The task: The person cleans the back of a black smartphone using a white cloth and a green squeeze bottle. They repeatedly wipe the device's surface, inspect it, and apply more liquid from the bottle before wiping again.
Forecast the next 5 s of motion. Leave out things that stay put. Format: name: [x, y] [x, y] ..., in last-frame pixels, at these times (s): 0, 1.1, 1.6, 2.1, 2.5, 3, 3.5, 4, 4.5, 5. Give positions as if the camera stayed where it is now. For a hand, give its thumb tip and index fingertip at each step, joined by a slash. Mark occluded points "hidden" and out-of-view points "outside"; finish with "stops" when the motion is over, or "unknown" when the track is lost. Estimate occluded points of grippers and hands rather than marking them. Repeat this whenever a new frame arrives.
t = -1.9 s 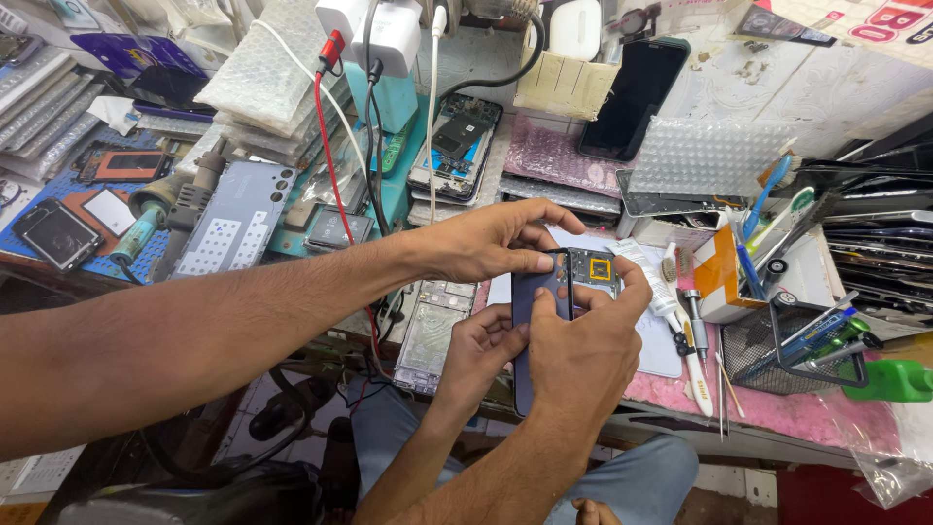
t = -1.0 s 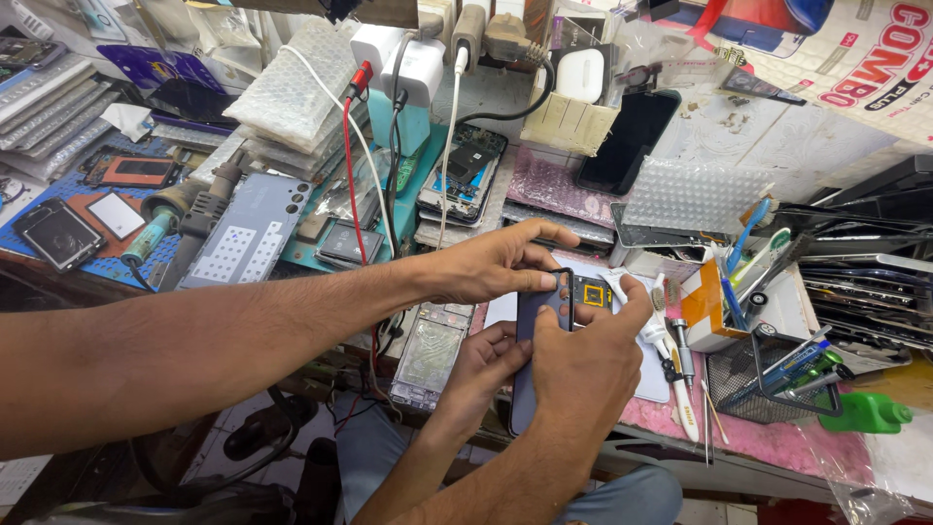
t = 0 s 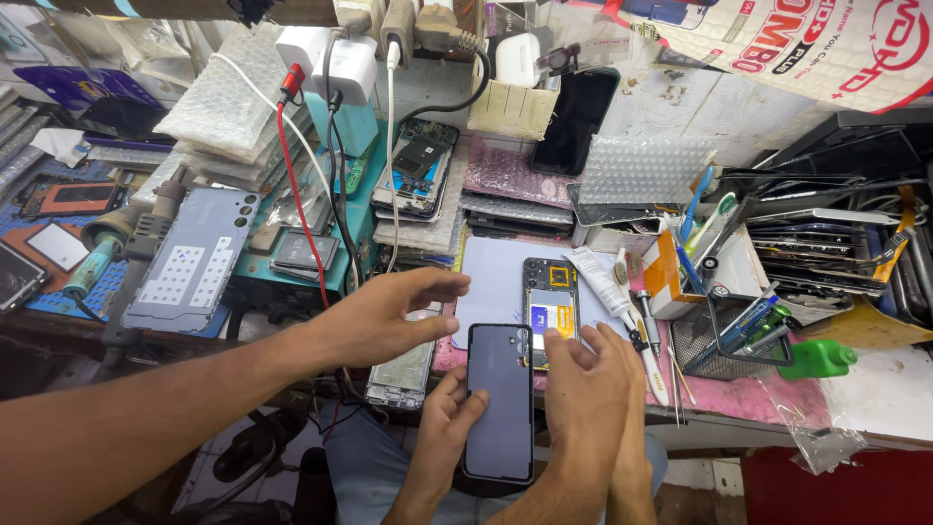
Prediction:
dark phone back cover: [500, 401] [504, 377] [499, 377] [498, 375] [500, 377] [500, 377] [502, 374] [502, 376] [503, 375] [528, 383]
left hand: [485, 394]/[490, 372] [496, 375]/[498, 355] [491, 371]/[491, 351] [489, 371]/[490, 351] [489, 372]/[490, 355] [489, 372]/[490, 356] [490, 371]/[491, 351] [489, 373]/[490, 352] [491, 374]/[492, 354] [516, 389]/[521, 368]
right hand: [556, 339]/[583, 305] [498, 333]/[532, 312] [520, 318]/[517, 320] [521, 317]/[514, 322] [521, 318]/[516, 322] [522, 320]/[517, 322] [519, 315]/[514, 318] [519, 316]/[516, 315] [513, 340]/[539, 304] [663, 389]/[624, 348]

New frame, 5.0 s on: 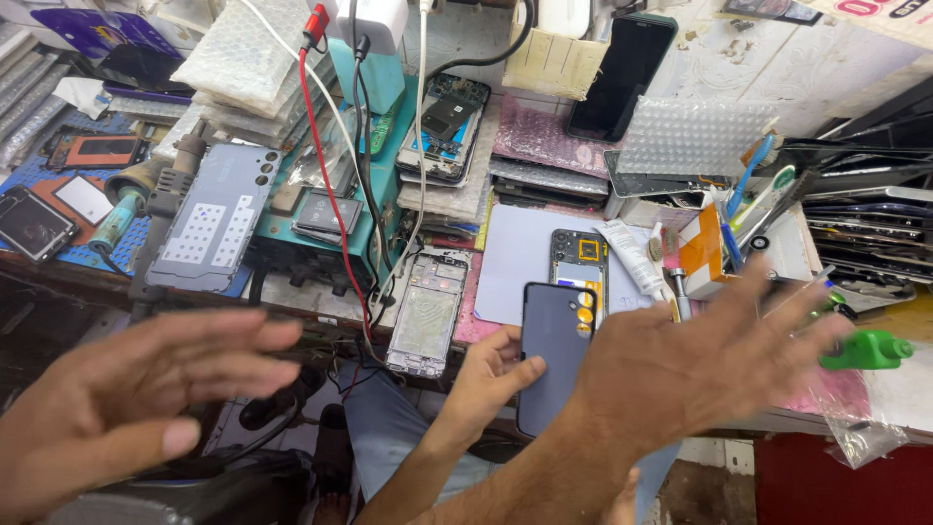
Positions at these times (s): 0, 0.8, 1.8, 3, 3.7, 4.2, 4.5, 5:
dark phone back cover: [553, 357] [659, 332] [674, 340] [597, 304] [533, 276] stops
black smartphone: [579, 274] [579, 274] [570, 293] [529, 279] [505, 273] stops
left hand: [539, 364]/[545, 342] [576, 278]/[568, 251] [531, 234]/[536, 243] [491, 268]/[488, 260] [459, 270]/[474, 252] [464, 278]/[478, 258] [463, 281]/[481, 262] [469, 282]/[483, 274]
right hand: [702, 376]/[658, 328] [678, 385]/[658, 325] [680, 381]/[673, 337] [617, 356]/[628, 288] [564, 314]/[546, 261] [562, 316]/[544, 265] stops

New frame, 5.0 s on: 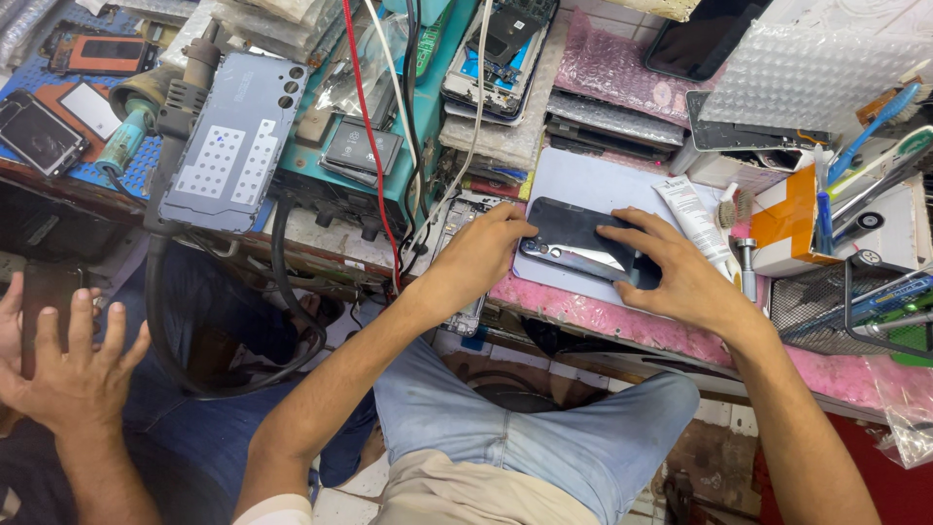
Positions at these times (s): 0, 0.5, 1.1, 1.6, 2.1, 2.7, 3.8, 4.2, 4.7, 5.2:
left hand: [516, 240]/[532, 231] [531, 249]/[533, 240] [531, 259]/[534, 247] [528, 253]/[532, 245] [501, 266]/[516, 257] [500, 278]/[521, 256] [484, 259]/[517, 248] [494, 255]/[527, 241] [498, 251]/[533, 234] [513, 241]/[548, 223]
right hand: [620, 290]/[601, 231] [621, 295]/[601, 234] [618, 299]/[598, 249] [607, 292]/[587, 249] [569, 300]/[544, 260] [558, 303]/[540, 262] [569, 294]/[541, 260] [567, 293]/[549, 249] [565, 293]/[550, 247] [563, 292]/[556, 241]

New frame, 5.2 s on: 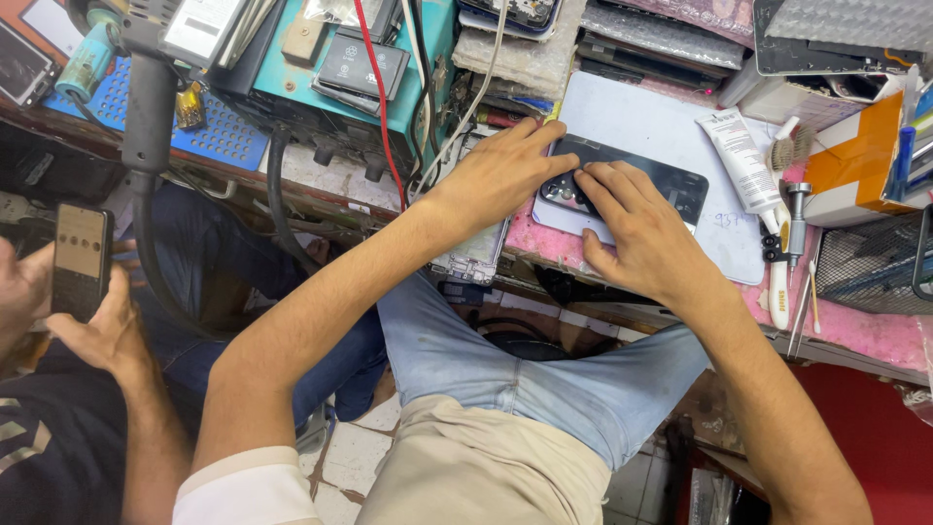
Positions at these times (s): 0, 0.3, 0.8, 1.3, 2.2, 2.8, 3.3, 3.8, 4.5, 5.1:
dark phone back cover: [627, 178] [627, 179] [628, 180] [634, 182] [595, 207] [622, 215] [664, 223] [676, 225] [627, 305] [597, 347]
black smartphone: [627, 179] [627, 180] [628, 182] [634, 184] [595, 202] [622, 212] [664, 219] [677, 222] [627, 305] [597, 344]
left hand: [532, 176]/[575, 155] [542, 169]/[577, 151] [552, 158]/[584, 146] [558, 172]/[590, 111] [570, 203]/[585, 177] [572, 203]/[586, 180] [651, 215]/[666, 196] [656, 233]/[672, 199] [602, 305]/[615, 272] [605, 319]/[600, 302]
right hand: [588, 234]/[583, 175] [587, 230]/[583, 172] [587, 229]/[578, 175] [592, 227]/[585, 174] [609, 206]/[611, 187] [673, 230]/[675, 204] [695, 234]/[702, 201] [700, 234]/[708, 205] [692, 311]/[706, 267] [634, 335]/[646, 298]

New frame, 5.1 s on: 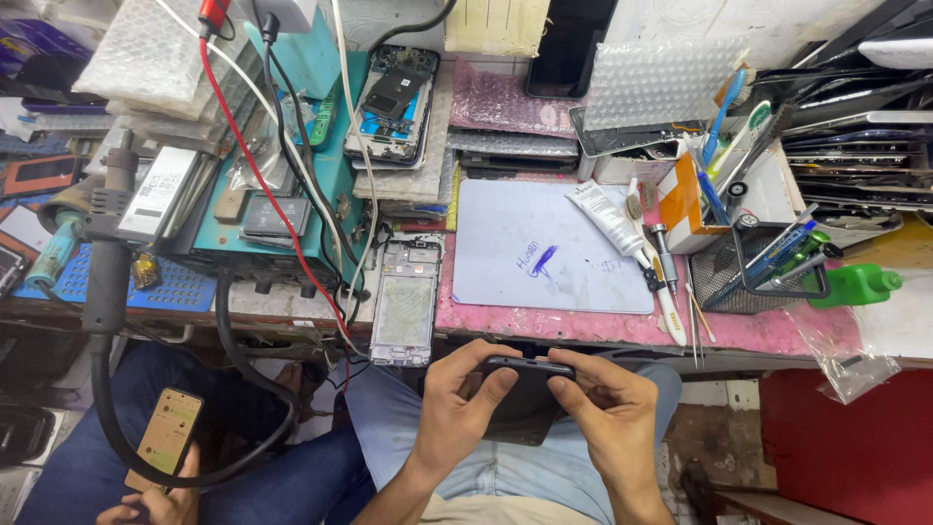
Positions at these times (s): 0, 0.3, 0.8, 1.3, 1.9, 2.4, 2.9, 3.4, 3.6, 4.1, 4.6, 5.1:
dark phone back cover: [522, 400] [515, 413] [494, 426] [489, 438] [494, 446] [500, 460] [503, 440] [499, 446] [498, 449] [498, 443] [494, 449] [501, 461]
black smartphone: [522, 397] [515, 411] [494, 426] [489, 438] [494, 445] [500, 458] [503, 439] [499, 445] [498, 448] [498, 442] [494, 448] [501, 459]
left hand: [516, 372]/[515, 360] [512, 387]/[512, 372] [481, 381]/[480, 370] [475, 404]/[478, 387] [471, 445]/[473, 426] [483, 462]/[487, 439] [481, 447]/[480, 429] [480, 451]/[479, 431] [480, 452]/[479, 432] [480, 449]/[479, 431] [477, 457]/[476, 436] [495, 472]/[489, 440]
right hand: [552, 381]/[555, 348] [546, 396]/[545, 367] [516, 433]/[509, 408] [509, 451]/[508, 428] [522, 459]/[519, 437] [514, 469]/[515, 446] [520, 453]/[523, 436] [527, 455]/[512, 437] [529, 460]/[514, 435] [530, 450]/[515, 431] [532, 457]/[519, 437] [525, 453]/[513, 434]

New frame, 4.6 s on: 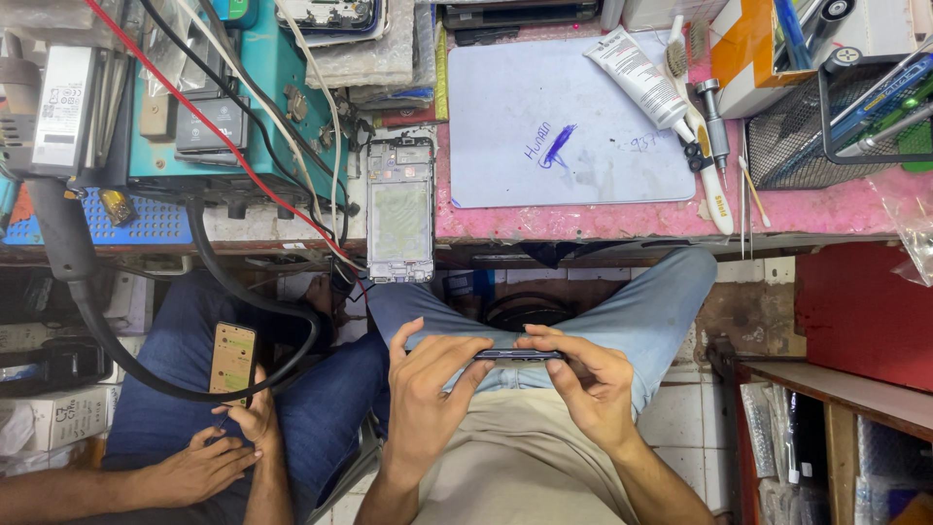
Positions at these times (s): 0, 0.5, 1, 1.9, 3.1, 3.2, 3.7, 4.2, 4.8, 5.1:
dark phone back cover: [507, 356] [515, 366] [520, 386] [524, 394] [522, 423] [523, 421] [518, 402] [504, 406] [509, 407] [501, 408]
black smartphone: [507, 354] [515, 365] [520, 386] [524, 391] [522, 420] [523, 418] [518, 399] [504, 405] [509, 406] [501, 406]
left hand: [489, 365]/[486, 345] [509, 380]/[501, 348] [500, 362]/[504, 337] [510, 357]/[506, 346] [508, 422]/[502, 407] [507, 419]/[503, 402] [509, 409]/[502, 384] [499, 392]/[492, 373] [508, 392]/[501, 370] [494, 375]/[492, 361]
right hand: [549, 361]/[534, 341] [542, 355]/[528, 336] [554, 353]/[545, 334] [527, 354]/[533, 339] [520, 419]/[520, 406] [521, 416]/[523, 399] [528, 403]/[529, 384] [545, 385]/[518, 366] [564, 364]/[531, 373] [565, 365]/[518, 354]

